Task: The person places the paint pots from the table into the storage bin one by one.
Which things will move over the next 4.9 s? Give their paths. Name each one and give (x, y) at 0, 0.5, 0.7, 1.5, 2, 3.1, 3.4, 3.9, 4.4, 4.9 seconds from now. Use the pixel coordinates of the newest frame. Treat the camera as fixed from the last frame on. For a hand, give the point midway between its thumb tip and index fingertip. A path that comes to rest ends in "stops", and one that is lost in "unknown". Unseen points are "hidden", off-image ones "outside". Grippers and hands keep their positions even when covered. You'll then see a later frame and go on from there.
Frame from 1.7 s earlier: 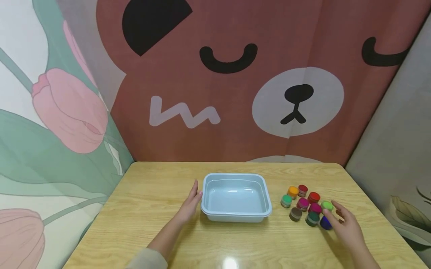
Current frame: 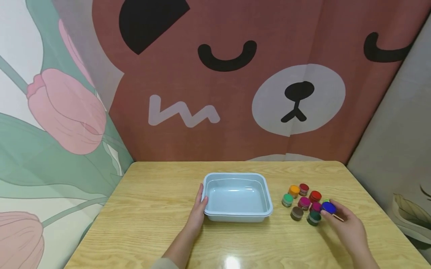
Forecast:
blue paint pot: (328, 209) (299, 190) (283, 184) (235, 179) (219, 183) (216, 192) stops
right hand: (329, 204) (299, 187) (284, 180) (234, 178) (217, 184) (215, 193) (216, 192) (222, 187) (240, 179) (265, 175)

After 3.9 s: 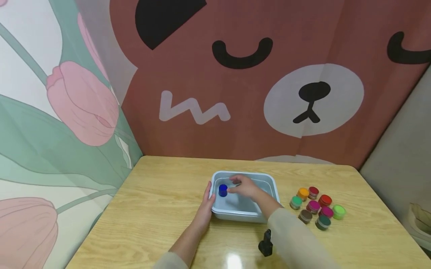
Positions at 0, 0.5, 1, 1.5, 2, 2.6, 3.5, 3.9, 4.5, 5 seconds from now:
lime green paint pot: (339, 212) (339, 212) (339, 212) (339, 212) (339, 212) (339, 212) (340, 213) (343, 209) (339, 196) (315, 185)
right hand: (230, 186) (248, 178) (275, 176) (309, 181) (338, 190) (343, 203) (339, 207) (344, 204) (338, 191) (314, 181)

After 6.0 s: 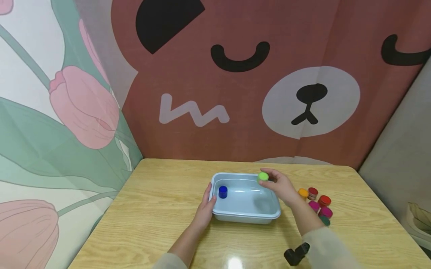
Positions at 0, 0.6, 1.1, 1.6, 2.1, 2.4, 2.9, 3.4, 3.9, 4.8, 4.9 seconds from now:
lime green paint pot: (263, 178) (244, 179) (236, 182) (235, 189) (233, 191) stops
right hand: (261, 176) (243, 178) (235, 182) (233, 190) (233, 192) (232, 192) (233, 190) (240, 185) (252, 181) (292, 184) (296, 185)

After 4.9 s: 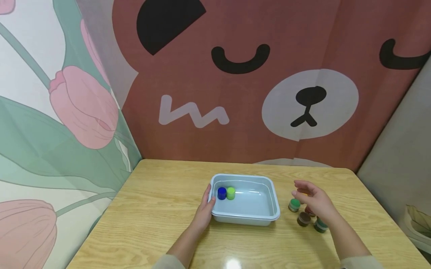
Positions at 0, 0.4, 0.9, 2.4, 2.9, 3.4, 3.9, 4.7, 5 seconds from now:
dark green paint pot: (321, 226) (321, 226) (321, 226) (323, 222) (319, 210) (298, 198) (275, 187) (248, 182) (244, 182)
right hand: (295, 187) (310, 199) (321, 212) (322, 215) (318, 205) (298, 194) (274, 184) (246, 181) (242, 183)

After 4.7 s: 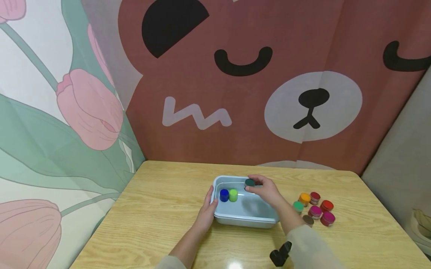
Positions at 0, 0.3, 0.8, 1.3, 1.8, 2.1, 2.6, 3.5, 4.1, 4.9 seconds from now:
dark green paint pot: (250, 184) (247, 184) (244, 190) (243, 194) stops
right hand: (249, 183) (244, 185) (242, 190) (241, 195) (242, 195) (244, 191) (257, 184) (300, 203) (308, 216) (308, 217)

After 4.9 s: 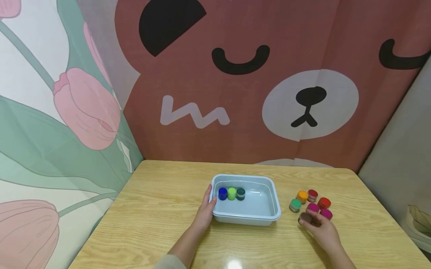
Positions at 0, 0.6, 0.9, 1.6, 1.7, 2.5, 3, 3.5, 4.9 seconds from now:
brown paint pot: (305, 219) (304, 209) (297, 201) (267, 184) (262, 183) (253, 186) (252, 188) (250, 192) (250, 194)
right hand: (305, 215) (304, 207) (298, 197) (267, 181) (261, 181) (250, 186) (249, 188) (248, 191) (260, 184)

